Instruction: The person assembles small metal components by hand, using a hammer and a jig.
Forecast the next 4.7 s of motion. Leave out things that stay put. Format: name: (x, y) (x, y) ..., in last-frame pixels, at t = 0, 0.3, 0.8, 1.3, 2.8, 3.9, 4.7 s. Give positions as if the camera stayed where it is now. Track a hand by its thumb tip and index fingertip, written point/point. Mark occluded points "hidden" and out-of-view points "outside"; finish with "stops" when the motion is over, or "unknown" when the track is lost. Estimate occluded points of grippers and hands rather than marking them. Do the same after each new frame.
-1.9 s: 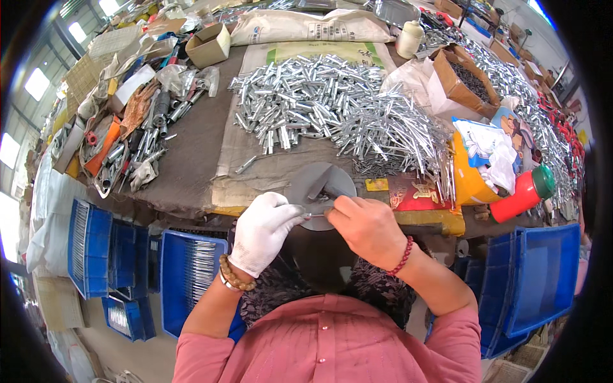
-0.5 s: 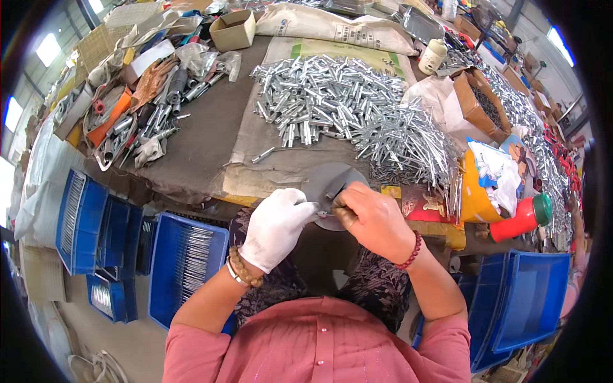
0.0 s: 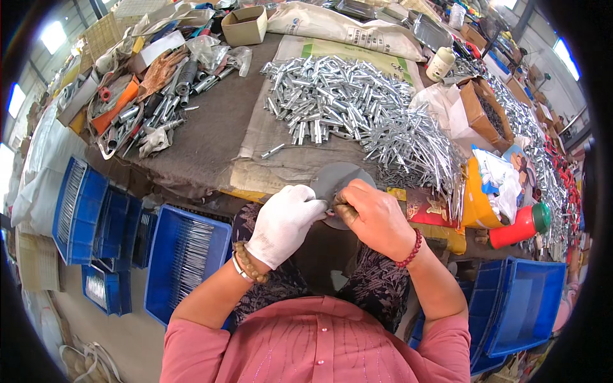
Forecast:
hammer with dark handle: (344, 186) (344, 186) (344, 186) (361, 195) (371, 206) stops
silver socket and rod assembly: (329, 213) (329, 212) (326, 211) (338, 213) (331, 223) (186, 286) hidden
left hand: (319, 217)/(321, 207) (316, 216)/(320, 208) (317, 216)/(317, 209) (318, 216)/(320, 210) (315, 213)/(321, 195) (186, 282)/(180, 280) (193, 198)/(190, 192)
right hand: (340, 208)/(345, 204) (340, 210)/(345, 203) (343, 216)/(343, 206) (378, 213)/(376, 195) (346, 250)/(351, 242) (339, 261)/(333, 251) (324, 273)/(315, 259)

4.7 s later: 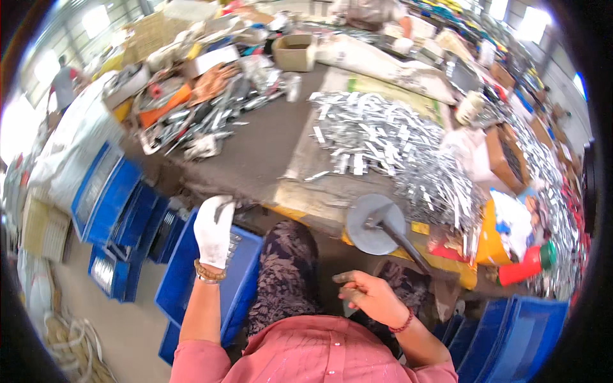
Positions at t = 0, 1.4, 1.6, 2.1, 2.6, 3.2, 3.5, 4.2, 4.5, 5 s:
thin silver metal rod: hidden hidden hidden (451, 222) (430, 223) (368, 236) (362, 241) (357, 239) (365, 238) (364, 241)
left hand: (225, 209)/(223, 203) (343, 228)/(345, 221) (339, 226)/(341, 219) (352, 233)/(351, 227) (346, 236)/(346, 231) (344, 235)/(344, 225) (341, 239)/(342, 231) stops
right hand: (341, 293)/(334, 280) (444, 214)/(443, 202) (440, 220)/(440, 212) (457, 227)/(463, 229) (428, 231)/(433, 228) (384, 249)/(384, 245) (379, 250)/(379, 250) (374, 249)/(372, 245) (419, 227)/(423, 224) (405, 227)/(411, 223)

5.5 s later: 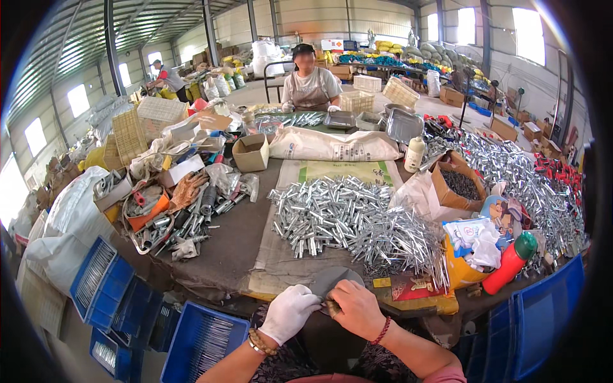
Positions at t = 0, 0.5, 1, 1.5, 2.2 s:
hammer with dark handle: (339, 279) (339, 279) (339, 279) (354, 289) (344, 296)
thin silver metal rod: (328, 304) (327, 297) (332, 301) (341, 304) (336, 302)
right hand: (330, 304)/(334, 300) (334, 296)/(336, 294) (339, 304)/(338, 298) (362, 298)/(361, 286) (362, 307)/(349, 292)

